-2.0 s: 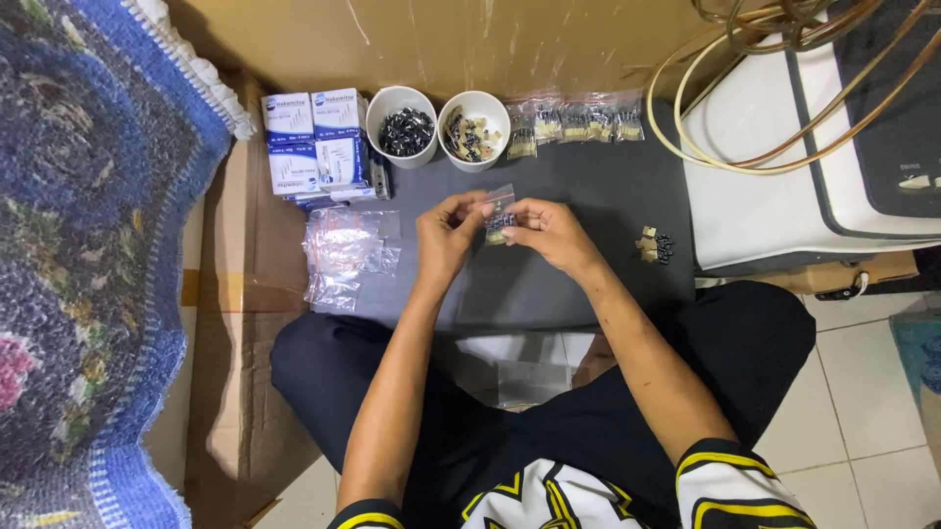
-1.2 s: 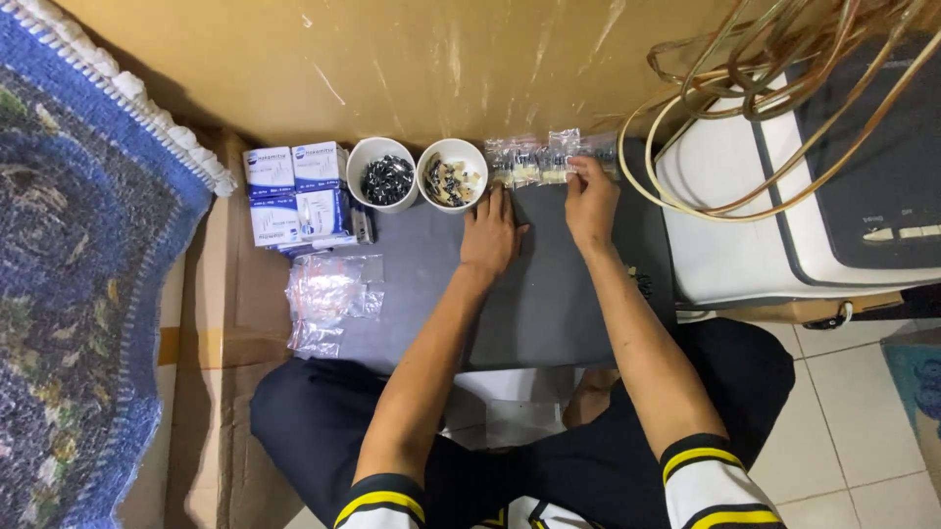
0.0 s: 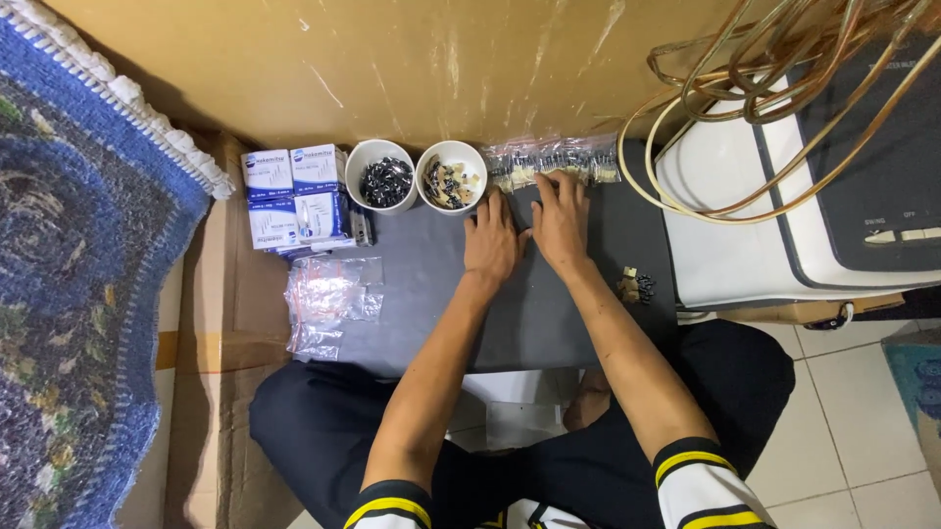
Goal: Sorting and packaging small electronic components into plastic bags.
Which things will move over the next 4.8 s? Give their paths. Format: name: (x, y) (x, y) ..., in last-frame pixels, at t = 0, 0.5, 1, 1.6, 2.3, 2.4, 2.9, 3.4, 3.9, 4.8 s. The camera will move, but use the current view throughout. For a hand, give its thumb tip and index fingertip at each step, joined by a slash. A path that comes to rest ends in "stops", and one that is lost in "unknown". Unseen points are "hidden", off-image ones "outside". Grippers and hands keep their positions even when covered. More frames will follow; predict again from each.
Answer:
small clear zip bag: hidden hidden hidden hidden hidden hidden (332, 276) hidden hidden (476, 265)
left hand: (527, 233)/(499, 196) (513, 226)/(499, 195) (512, 226)/(499, 196) (525, 238)/(498, 205) (483, 254)/(465, 231) (462, 256)/(449, 236) (317, 273)/(315, 257) (258, 266)/(252, 253) (271, 255)/(264, 242) (467, 262)/(469, 247)
right hand: (530, 201)/(535, 177) (523, 205)/(521, 184) (523, 212)/(520, 192) (597, 254)/(625, 231) (492, 261)/(507, 231) (466, 263)/(481, 231) (364, 289)/(355, 273) (315, 314)/(312, 294) (315, 302)/(320, 302) (496, 274)/(494, 272)

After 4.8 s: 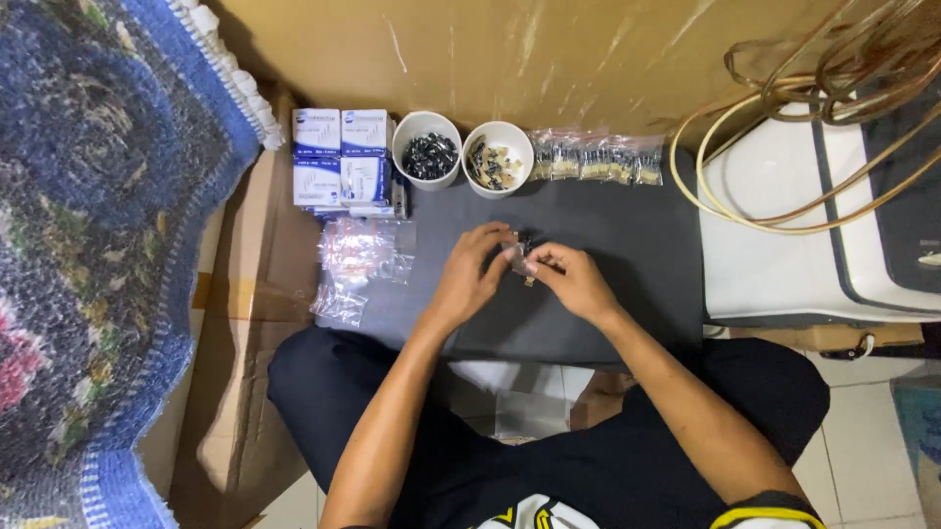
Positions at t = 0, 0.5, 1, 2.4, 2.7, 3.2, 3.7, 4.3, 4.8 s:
left hand: (512, 252)/(515, 237) (502, 268)/(500, 259) (505, 271)/(500, 272) (524, 277)/(527, 260) (524, 277)/(525, 253) (523, 267)/(528, 272) (519, 274)/(526, 256) (529, 292)/(528, 264) (527, 288)/(525, 258)
right hand: (532, 269)/(530, 267) (542, 246)/(539, 235) (521, 265)/(517, 264) (525, 279)/(516, 276) (529, 278)/(515, 260) (531, 259)/(521, 238) (523, 285)/(517, 271) (525, 287)/(514, 277) (532, 280)/(520, 279)

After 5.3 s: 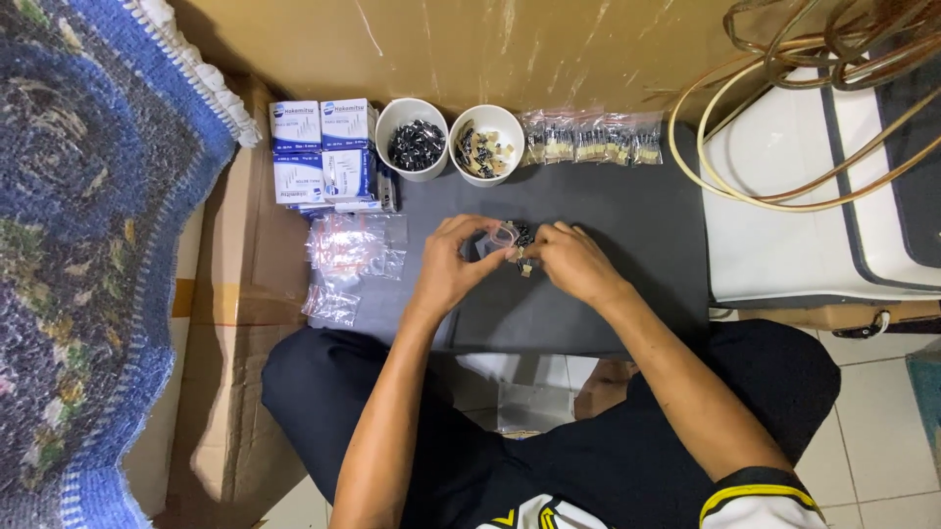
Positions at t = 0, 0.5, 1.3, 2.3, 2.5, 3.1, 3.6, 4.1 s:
small clear zip bag: (494, 242) (491, 244) (503, 243) (516, 259) (521, 255) (517, 239) (505, 221) (503, 213)
left hand: (510, 256)/(499, 228) (510, 258)/(499, 230) (518, 264)/(505, 232) (509, 278)/(509, 267) (513, 277)/(513, 265) (511, 261)/(512, 255) (495, 238)/(495, 230) (495, 235)/(494, 225)
right hand: (540, 263)/(532, 260) (550, 252)/(545, 248) (516, 257)/(509, 253) (519, 251)/(517, 235) (525, 237)/(525, 230) (520, 248)/(519, 212) (530, 255)/(529, 239) (523, 260)/(532, 257)

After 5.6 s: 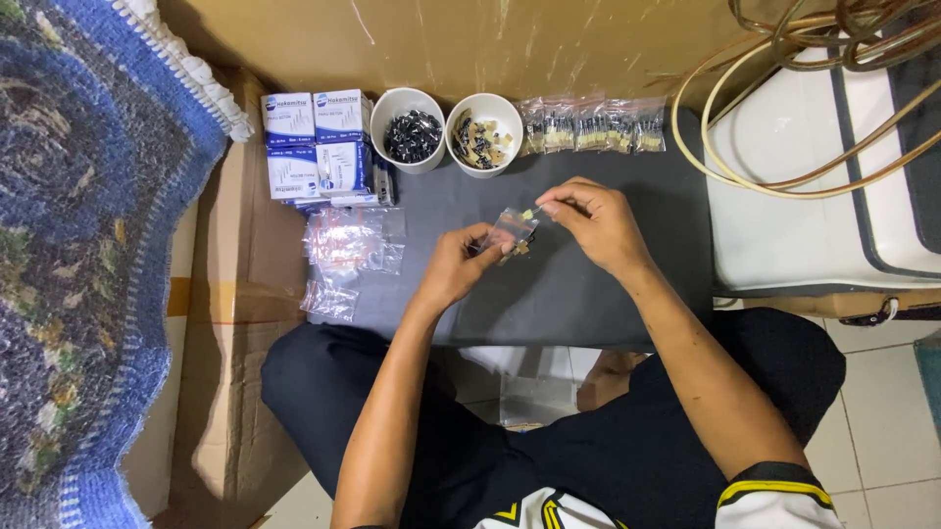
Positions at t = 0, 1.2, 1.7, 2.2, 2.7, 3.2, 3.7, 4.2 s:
left hand: (510, 251)/(511, 244) (506, 245)/(511, 245) (509, 253)/(510, 244) (506, 251)/(508, 246) (507, 254)/(510, 246) (510, 257)/(510, 249) (492, 234)/(491, 230) (501, 237)/(494, 223)
right hand: (549, 208)/(543, 204) (530, 229)/(526, 224) (530, 241)/(527, 236) (527, 252)/(521, 248) (524, 248)/(527, 236) (522, 253)/(525, 217) (544, 235)/(540, 225) (538, 244)/(537, 238)

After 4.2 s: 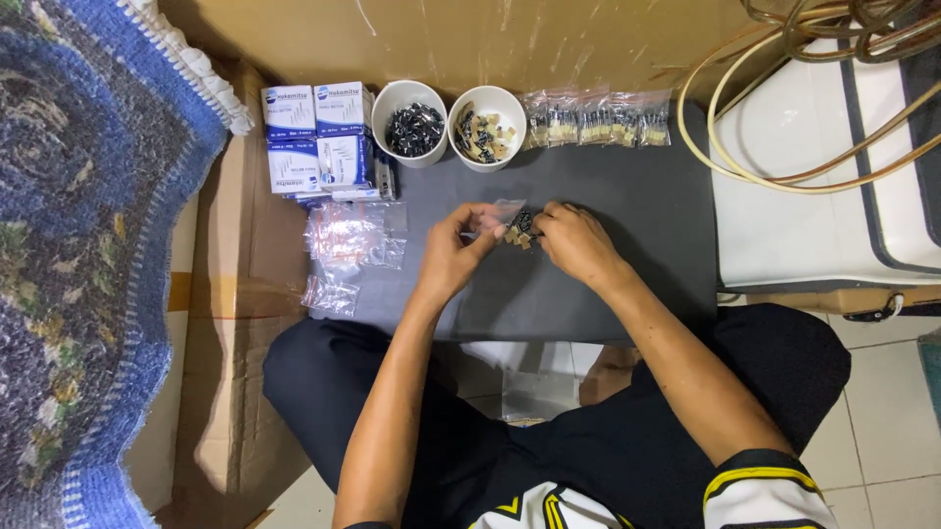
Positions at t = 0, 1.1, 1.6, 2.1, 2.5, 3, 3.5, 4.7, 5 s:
small clear zip bag: (500, 220) (505, 226) (516, 240) (514, 247) (513, 247) (507, 247) (513, 243) (527, 234) (529, 235)
black and tan electronic component: hidden (542, 196) (531, 214) (521, 234) (518, 234) hidden hidden hidden hidden
left hand: (503, 231)/(496, 217) (501, 235)/(500, 231) (510, 249)/(510, 244) (511, 252)/(511, 248) (510, 252)/(509, 248) (509, 245)/(506, 241) (512, 248)/(514, 247) (510, 261)/(508, 251) (509, 267)/(510, 251)
right hand: (540, 239)/(540, 232) (564, 198)/(560, 190) (549, 213)/(542, 204) (535, 229)/(528, 222) (530, 228)/(526, 222) (519, 241)/(516, 230) (525, 235)/(520, 231) (536, 219)/(535, 211) (534, 224)/(532, 214)

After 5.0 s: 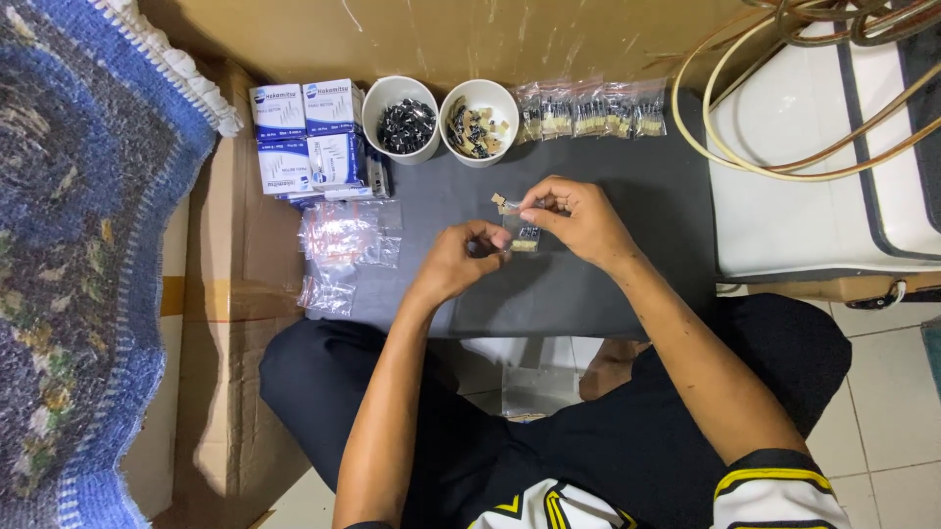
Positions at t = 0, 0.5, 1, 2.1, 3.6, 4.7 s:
small clear zip bag: (522, 231) (501, 214) (488, 209) (516, 241) (513, 247) (502, 239)
black and tan electronic component: hidden hidden hidden (530, 208) (519, 232) hidden
left hand: (503, 263)/(504, 248) (499, 236)/(499, 229) (489, 228)/(485, 224) (507, 256)/(509, 250) (505, 243)/(508, 243) (498, 236)/(497, 229)
right hand: (527, 220)/(524, 209) (518, 241)/(514, 216) (537, 227)/(530, 215) (549, 205)/(543, 198) (531, 226)/(528, 218) (509, 251)/(507, 228)

